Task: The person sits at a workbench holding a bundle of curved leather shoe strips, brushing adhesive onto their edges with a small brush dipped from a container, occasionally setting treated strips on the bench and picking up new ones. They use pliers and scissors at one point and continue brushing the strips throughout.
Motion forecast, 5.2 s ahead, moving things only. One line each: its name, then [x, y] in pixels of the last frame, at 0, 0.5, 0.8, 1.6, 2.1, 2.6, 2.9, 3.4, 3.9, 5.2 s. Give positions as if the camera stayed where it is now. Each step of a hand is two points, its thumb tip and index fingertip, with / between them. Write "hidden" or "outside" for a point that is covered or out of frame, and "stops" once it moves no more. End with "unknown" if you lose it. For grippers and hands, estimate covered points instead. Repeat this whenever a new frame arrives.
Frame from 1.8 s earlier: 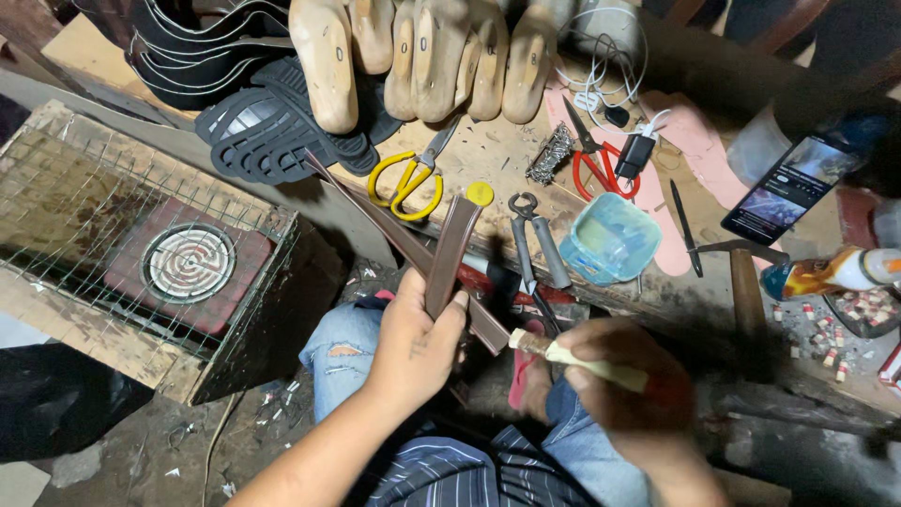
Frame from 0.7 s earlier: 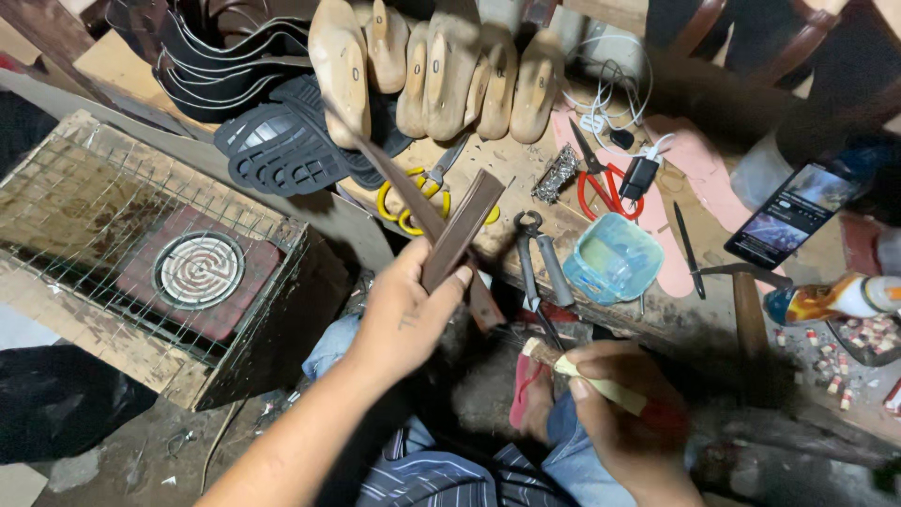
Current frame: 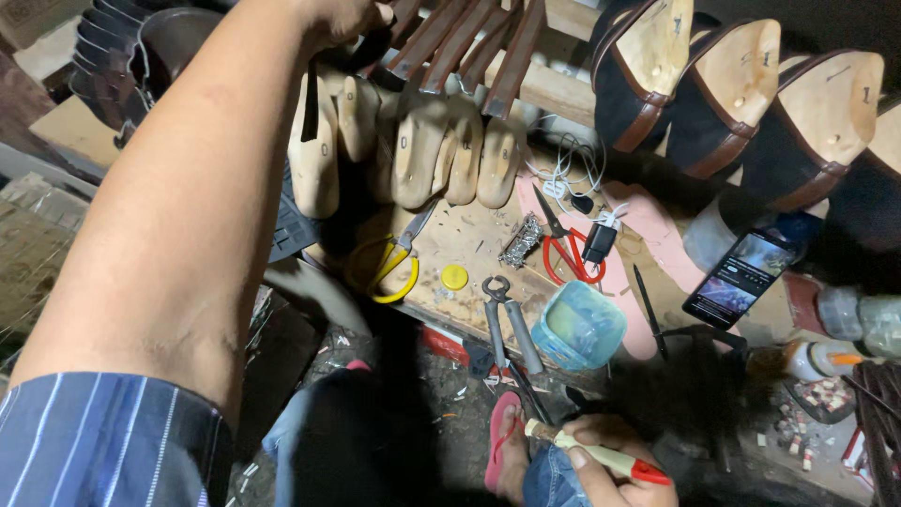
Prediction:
small cream brush with red tip: [598, 453] [589, 450] [610, 437] [602, 422] [582, 373] [596, 312] [628, 338] [543, 461] [535, 459] [569, 452]
brown leather strip: [311, 96] [386, 254] [439, 365] [432, 476] [441, 475] [395, 486] [368, 439] [378, 394] [378, 388] hidden
right hand: [576, 453]/[583, 439] [567, 454]/[571, 437] [597, 448]/[608, 417] [573, 428]/[605, 411] [566, 384]/[586, 358] [582, 311]/[603, 303] [610, 343]/[614, 338] [528, 463]/[534, 451] [524, 461]/[534, 447] [553, 450]/[556, 442]

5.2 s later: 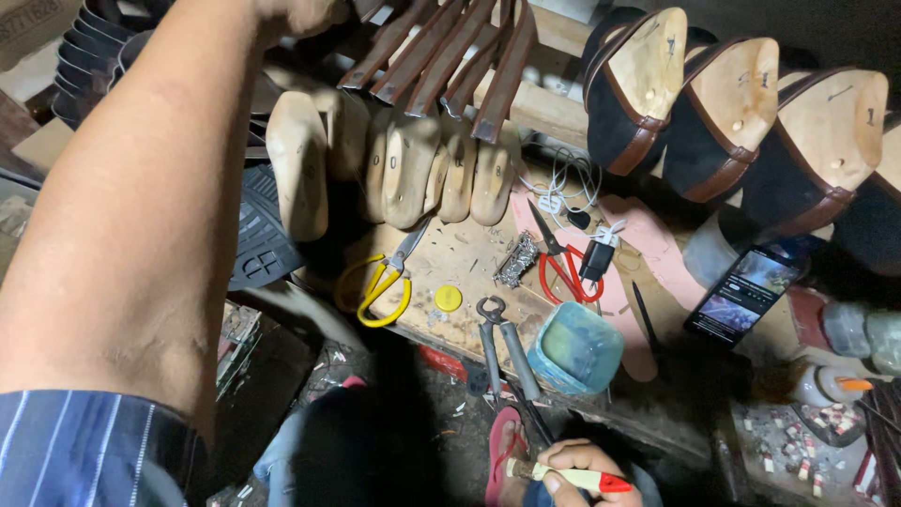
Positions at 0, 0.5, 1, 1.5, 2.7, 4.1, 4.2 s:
small cream brush with red tip: [570, 477] [701, 493] outside outside [555, 502] [580, 448] [581, 461]
bundle of brown leather strips: hidden hidden outside outside [441, 434] [423, 493] [421, 494]
left hand: [342, 16]/[341, 27] [302, 33]/[323, 31] [332, 408]/[338, 390] [354, 426]/[359, 407] [449, 416]/[463, 394] [461, 466]/[465, 473] [459, 465]/[463, 468]
right hand: [553, 475]/[556, 467] [669, 477]/[671, 461] outside outside [512, 479]/[515, 467] [560, 445]/[567, 434] [562, 450]/[569, 440]

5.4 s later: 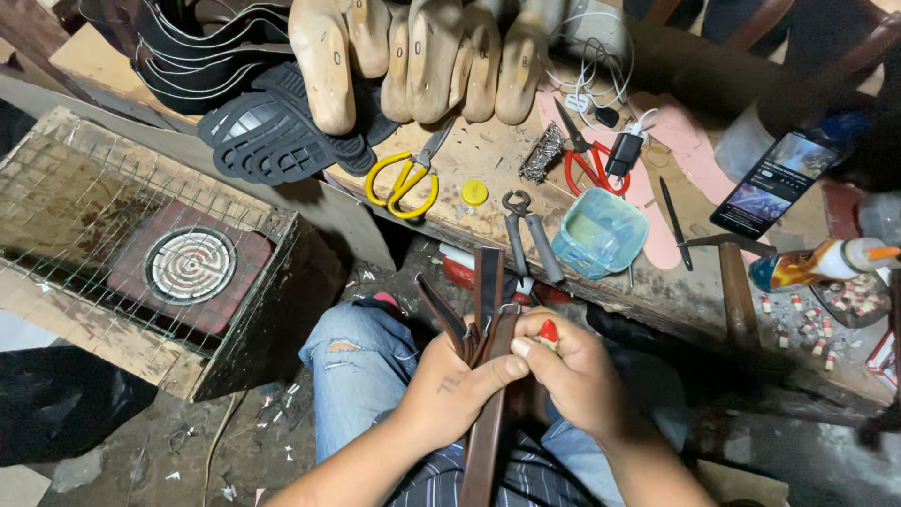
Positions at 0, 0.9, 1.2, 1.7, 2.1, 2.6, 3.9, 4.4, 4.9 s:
small cream brush with red tip: [545, 335] [621, 221] [655, 219] [564, 354] [570, 357] [551, 360] [595, 373] [611, 341] [588, 331]
bundle of brown leather strips: [481, 359] [442, 309] [431, 292] [434, 270] [430, 269] [432, 261] hidden [420, 276] [460, 382]
left hand: [524, 364]/[524, 342] [478, 337]/[480, 335] [472, 318]/[472, 319] [474, 291]/[464, 281] [469, 291]/[460, 282] [471, 285]/[462, 279] outside [449, 250]/[460, 258] [500, 339]/[523, 355]
right hand: [520, 346]/[518, 349] [602, 231]/[613, 215] [631, 235]/[638, 220] [554, 366]/[559, 353] [555, 360]/[564, 347] [543, 367]/[548, 353] [576, 370]/[581, 364] [589, 340]/[576, 317] [557, 351]/[554, 335]

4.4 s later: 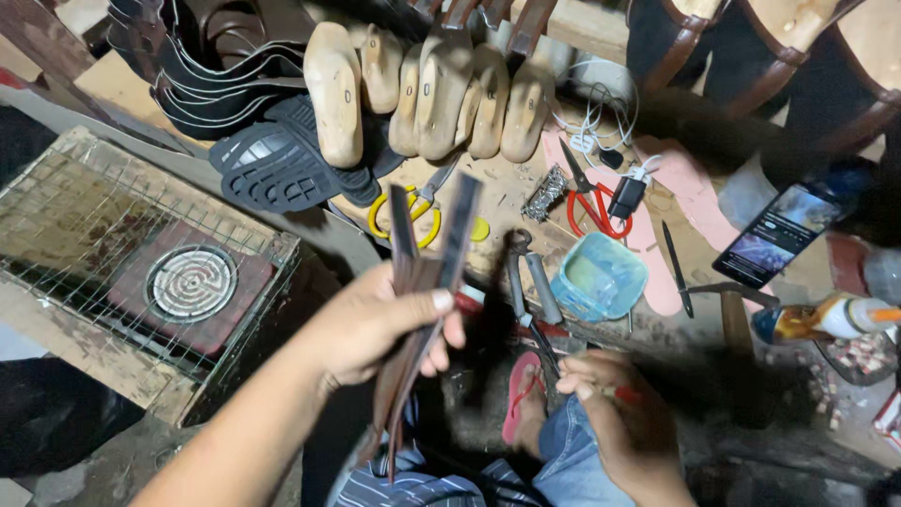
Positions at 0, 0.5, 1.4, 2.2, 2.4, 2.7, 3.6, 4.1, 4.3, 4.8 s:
small cream brush with red tip: [608, 390] [584, 381] [594, 382] [582, 371] [639, 306] [625, 263] [584, 417] [581, 392] [556, 412] [571, 399]
bundle of brown leather strips: [415, 317] [451, 427] [431, 401] [436, 399] [427, 396] [431, 437] [424, 321] stops
brown leather strip: hidden [520, 376] [473, 366] [468, 355] [446, 426] [477, 443] [396, 302] [395, 300] [394, 299] [400, 294]
left hand: [446, 292]/[457, 300] [493, 386]/[517, 402] [473, 370]/[457, 377] [472, 354]/[458, 363] [434, 338]/[449, 348] [453, 401]/[463, 403] [472, 350]/[472, 343] [469, 353]/[472, 346] [468, 346]/[467, 341] [467, 368]/[469, 357]
right hand: [586, 387]/[573, 362] [552, 400]/[549, 383] [575, 382]/[582, 374] [570, 375]/[588, 362] [614, 312]/[618, 295] [605, 274]/[614, 261] [564, 420]/[572, 408] [562, 400]/[570, 389] [542, 415]/[550, 403] [545, 400]/[540, 388]

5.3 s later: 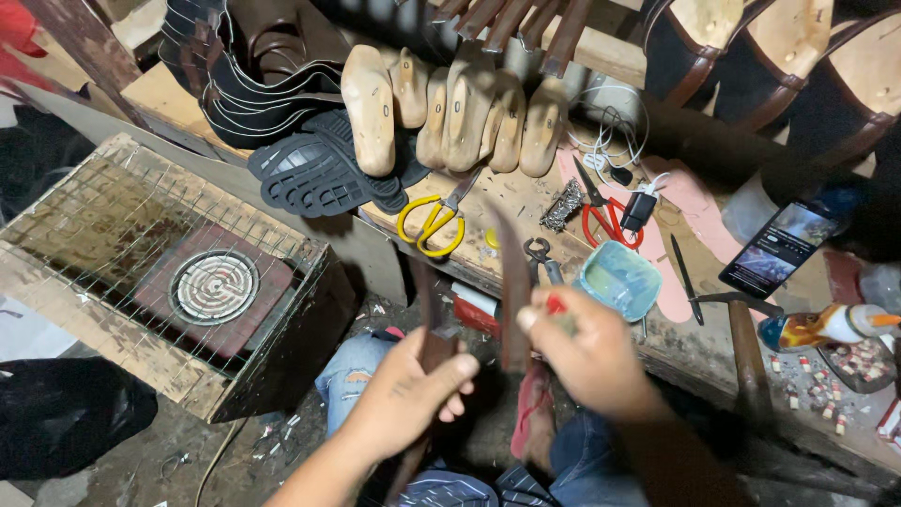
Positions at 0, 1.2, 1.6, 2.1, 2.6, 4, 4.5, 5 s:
small cream brush with red tip: [560, 313] [562, 259] [563, 335] [608, 354] [647, 270] [593, 427] [606, 413] [594, 403]
bundle of brown leather strips: [434, 359] [406, 368] [437, 378] [454, 372] [436, 394] [456, 319] [457, 319] [468, 317]
left hand: [468, 365]/[467, 357] [445, 375]/[459, 357] [470, 392]/[492, 364] [493, 382]/[516, 355] [447, 369]/[453, 369] [498, 346]/[496, 345] [496, 345]/[496, 341] [497, 345]/[491, 329]
right hand: [533, 317]/[535, 303] [564, 247]/[539, 253] [540, 345]/[536, 333] [568, 354]/[567, 344] [628, 275]/[633, 268] [575, 428]/[563, 399] [583, 406]/[570, 388] [584, 406]/[569, 395]

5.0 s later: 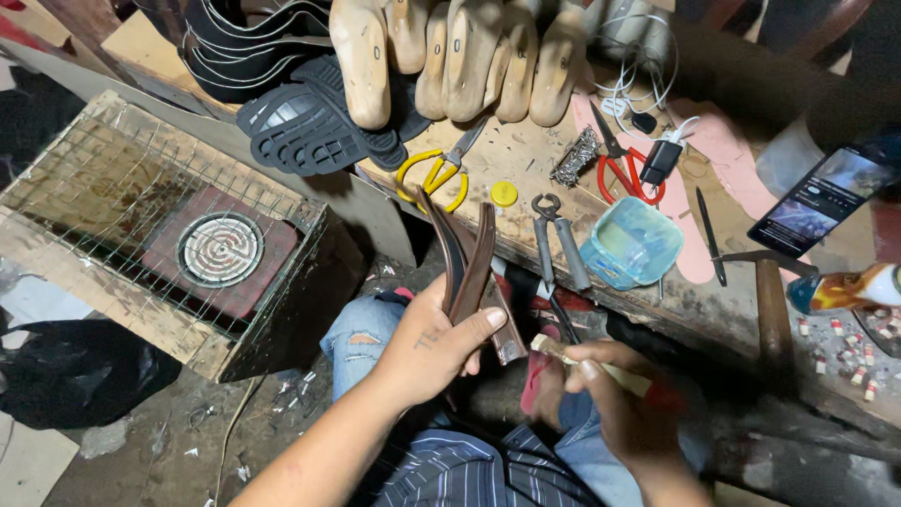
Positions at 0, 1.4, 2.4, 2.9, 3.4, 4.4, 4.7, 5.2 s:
small cream brush with red tip: [602, 369] [567, 385] [708, 294] [698, 291] stops
red-handled scissors: [622, 161] [622, 161] [622, 161] [622, 161] [622, 161] [619, 157] [662, 164] [581, 364]
bundle of brown leather strips: [467, 282] [491, 302] [450, 291] [451, 287] [437, 288] [436, 279] [420, 268] [430, 277]
black charger with white cable: [662, 161] [662, 161] [662, 161] [662, 161] [662, 161] [662, 161] [654, 121] [655, 133]
left hand: [497, 312]/[493, 294] [516, 350]/[518, 346] [477, 338]/[482, 328] [476, 342]/[479, 329] [469, 331]/[473, 319] [468, 318]/[468, 318] [458, 307]/[459, 304] [469, 313]/[473, 315]
right hand: [592, 372]/[576, 360] [537, 353]/[544, 337] [693, 278]/[704, 276] [683, 277]/[719, 256] [661, 181]/[671, 174] [619, 193]/[652, 190] [675, 174]/[671, 191] [570, 400]/[583, 343]

